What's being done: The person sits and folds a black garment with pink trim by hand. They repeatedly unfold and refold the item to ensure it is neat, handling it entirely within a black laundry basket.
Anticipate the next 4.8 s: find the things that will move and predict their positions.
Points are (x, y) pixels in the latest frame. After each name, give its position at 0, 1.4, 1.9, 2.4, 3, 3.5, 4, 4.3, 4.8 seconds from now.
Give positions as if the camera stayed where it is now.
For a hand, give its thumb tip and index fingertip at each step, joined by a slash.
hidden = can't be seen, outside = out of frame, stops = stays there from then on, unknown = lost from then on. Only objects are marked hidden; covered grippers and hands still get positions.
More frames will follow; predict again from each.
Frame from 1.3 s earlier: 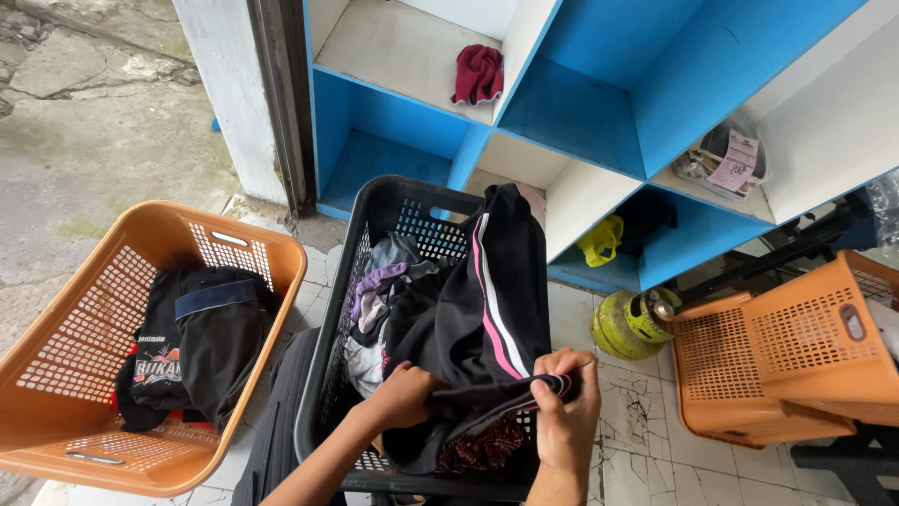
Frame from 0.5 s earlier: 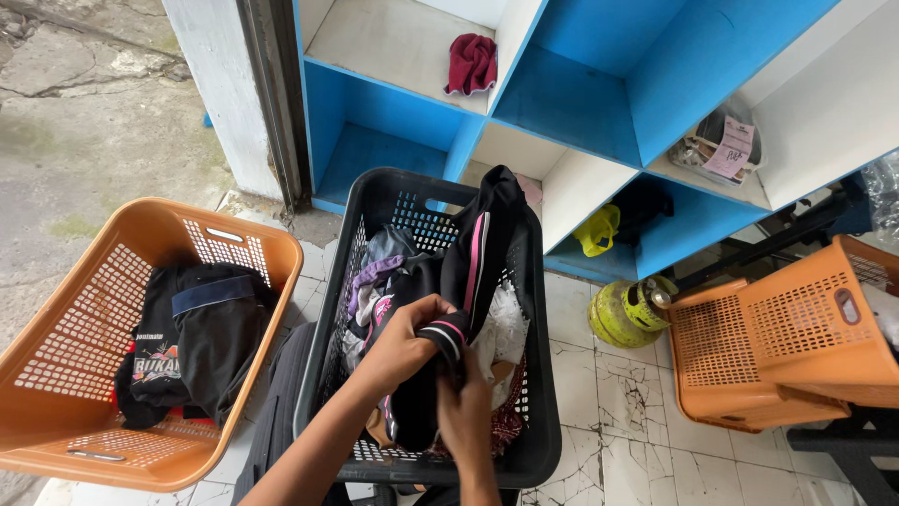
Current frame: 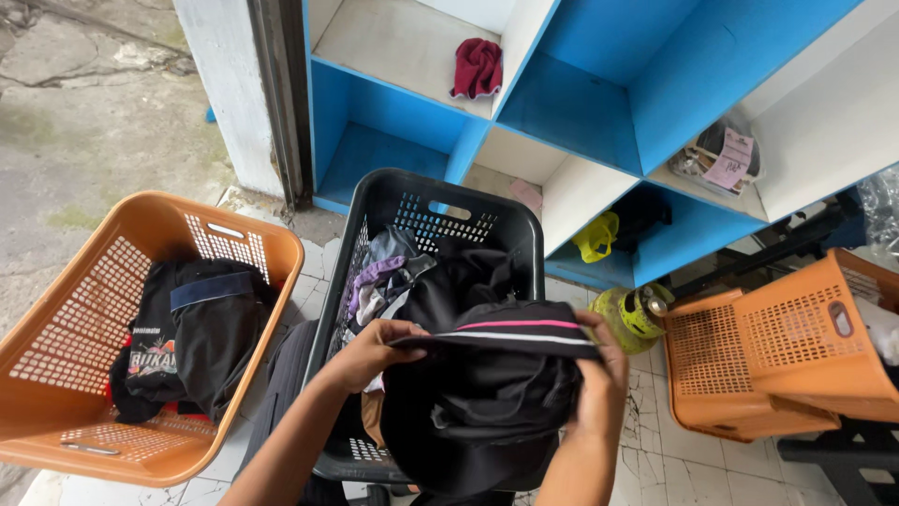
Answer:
black garment with pink trim: (478, 379) (459, 381) (426, 351) (471, 371) (447, 363) (447, 355) (492, 330) (479, 331) (443, 301)
left hand: (417, 356)/(429, 339) (428, 338)/(444, 336) (418, 281)/(432, 284) (482, 381)/(453, 367) (432, 313)/(443, 319) (416, 297)/(434, 301) (484, 344)/(480, 311) (468, 311)/(458, 291) (409, 166)/(440, 184)
right hand: (569, 341)/(572, 317) (562, 320)/(558, 342) (467, 356)/(471, 340) (557, 335)/(535, 328) (490, 370)/(497, 369) (495, 350)/(499, 334) (590, 282)/(578, 269) (580, 290)/(570, 280) (492, 299)/(511, 287)

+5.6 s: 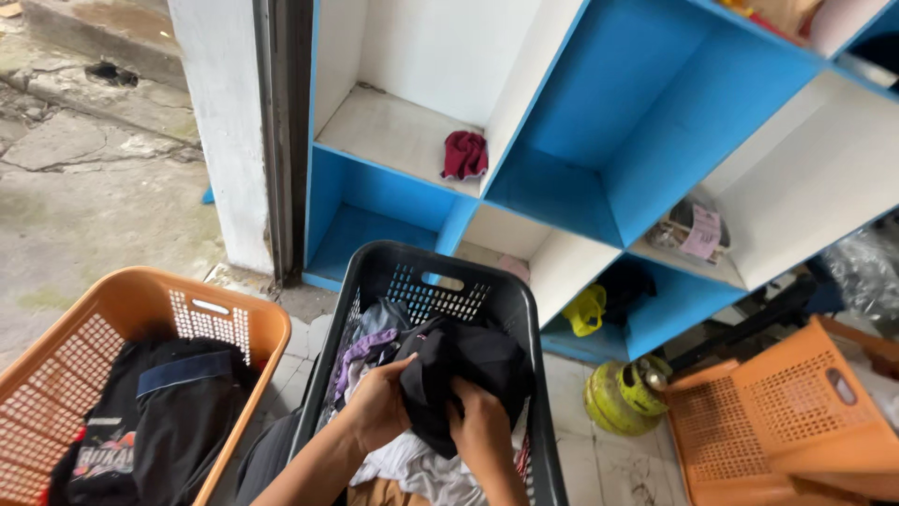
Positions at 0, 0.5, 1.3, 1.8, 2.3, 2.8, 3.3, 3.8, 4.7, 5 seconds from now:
black garment with pink trim: (461, 372) (456, 383) (431, 372) (418, 369) (437, 384) (439, 383) (431, 380) (472, 389) (437, 383) (438, 382)
left hand: (413, 353)/(434, 359) (431, 369)/(448, 383) (389, 296)/(406, 310) (430, 407)/(427, 387) (399, 372)/(411, 354) (403, 376)/(429, 378) (416, 382)/(441, 383) (420, 397)/(418, 351) (411, 382)/(434, 401) (422, 376)/(443, 384)
right hand: (449, 397)/(454, 374) (488, 395)/(483, 388) (388, 457)/(432, 381) (453, 395)/(466, 378) (471, 419)/(465, 406) (460, 411)/(465, 404) (447, 429)/(462, 416) (557, 415)/(567, 413) (504, 443)/(505, 446) (500, 466)/(517, 461)

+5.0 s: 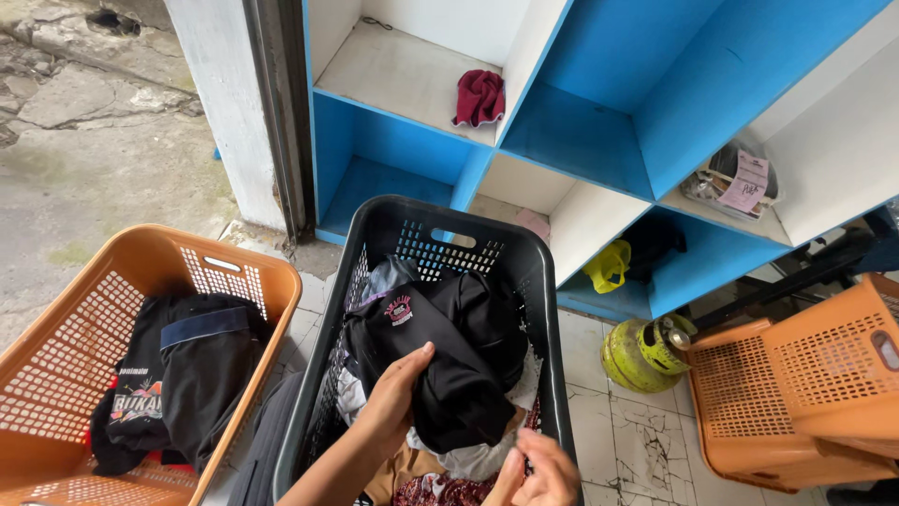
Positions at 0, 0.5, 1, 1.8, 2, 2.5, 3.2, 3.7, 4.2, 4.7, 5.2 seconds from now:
black garment with pink trim: (442, 354) (433, 355) (460, 363) (440, 355) (432, 354) (433, 366) (441, 358) (439, 375) (412, 361) (420, 355) (486, 382)
left hand: (426, 347)/(449, 356) (452, 431)/(458, 389) (402, 373)/(435, 330) (404, 353)/(423, 364) (404, 352)/(430, 357) (409, 352)/(441, 366) (422, 358)/(451, 365) (438, 467)/(419, 434) (302, 370)/(314, 365) (372, 391)/(372, 363) (467, 399)/(479, 360)
right hand: (503, 445)/(522, 441) (484, 427)/(489, 419) (587, 434)/(584, 431) (501, 413)/(496, 407) (495, 414)/(502, 399) (523, 429)/(512, 420) (510, 431)/(531, 407) (580, 482)/(565, 468) (459, 435)/(453, 434) (521, 356)/(517, 355) (627, 386)/(634, 391)

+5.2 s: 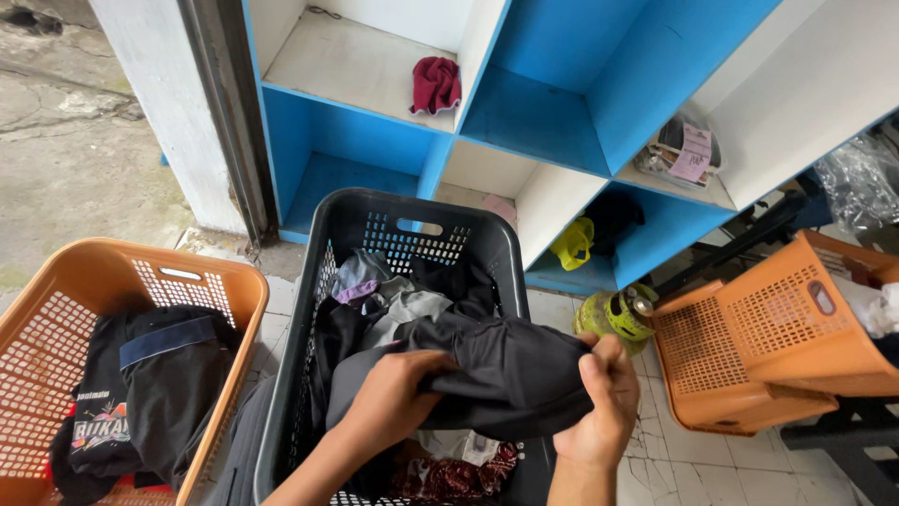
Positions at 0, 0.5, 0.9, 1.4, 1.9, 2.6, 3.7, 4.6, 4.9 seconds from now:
black garment with pink trim: (457, 372) (448, 382) (444, 367) (467, 384) (446, 369) (412, 379) (416, 393) (443, 394) (441, 394)
left hand: (440, 391)/(449, 352) (410, 333)/(420, 332) (401, 376)/(421, 363) (432, 355)/(420, 343) (433, 318)/(389, 290) (408, 301)/(430, 303) (449, 346)/(436, 352) (447, 397)/(440, 375) (426, 340)/(426, 306)
right hand: (588, 362)/(596, 365) (565, 311)/(593, 315) (550, 313)/(571, 297) (592, 305)/(591, 284) (586, 309)/(604, 285) (438, 370)/(476, 319) (513, 324)/(535, 315) (575, 336)/(562, 331) (593, 338)/(576, 341)

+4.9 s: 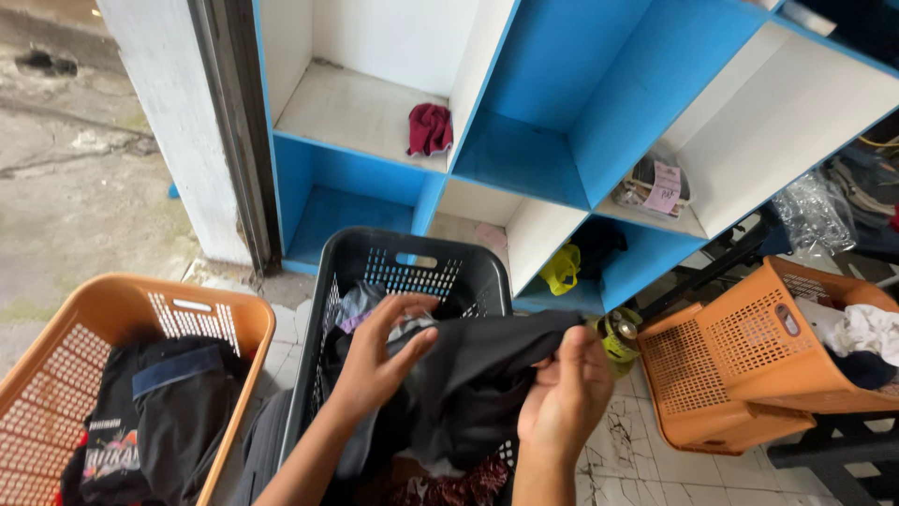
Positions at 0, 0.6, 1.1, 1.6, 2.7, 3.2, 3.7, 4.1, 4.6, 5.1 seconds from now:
black garment with pink trim: (449, 387) (435, 387) (430, 380) (420, 390) (441, 380) (416, 364) (415, 369) (405, 369) (415, 374) (440, 355)
left hand: (435, 339)/(434, 309) (418, 329)/(435, 327) (393, 346)/(409, 337) (399, 350)/(407, 352) (432, 370)/(436, 341) (391, 327)/(403, 304) (404, 336)/(422, 339) (429, 354)/(438, 356) (418, 411)/(431, 366) (377, 300)/(393, 264)
right hand: (581, 335)/(567, 338) (468, 402)/(485, 382) (500, 365)/(481, 348) (481, 344)/(474, 330) (556, 328)/(533, 318) (492, 323)/(479, 324) (471, 367)/(464, 373) (442, 382)/(463, 356) (514, 373)/(504, 352) (637, 396)/(624, 385)

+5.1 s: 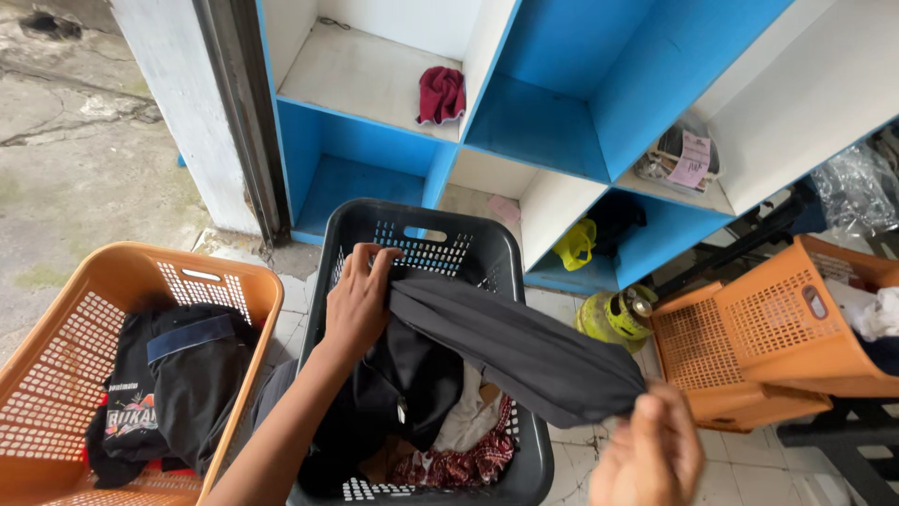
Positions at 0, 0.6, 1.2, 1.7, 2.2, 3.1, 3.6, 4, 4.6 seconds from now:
black garment with pink trim: (442, 351) (420, 364) (412, 362) (434, 340) (428, 363) (424, 348) (427, 341) (396, 354) (412, 355)
left hand: (378, 291)/(396, 253) (441, 357)/(458, 352) (433, 305)/(455, 316) (436, 237)/(427, 227) (441, 273)/(456, 274) (441, 356)/(437, 322) (437, 272)/(425, 220) (443, 336)/(442, 351) (432, 346)/(439, 350)
right hand: (650, 405)/(635, 392) (483, 363)/(489, 363) (462, 341)/(463, 339) (546, 267)/(532, 261) (512, 296)/(513, 302) (542, 302)/(541, 304) (591, 341)/(589, 356) (446, 359)/(450, 349) (489, 359)/(486, 365)

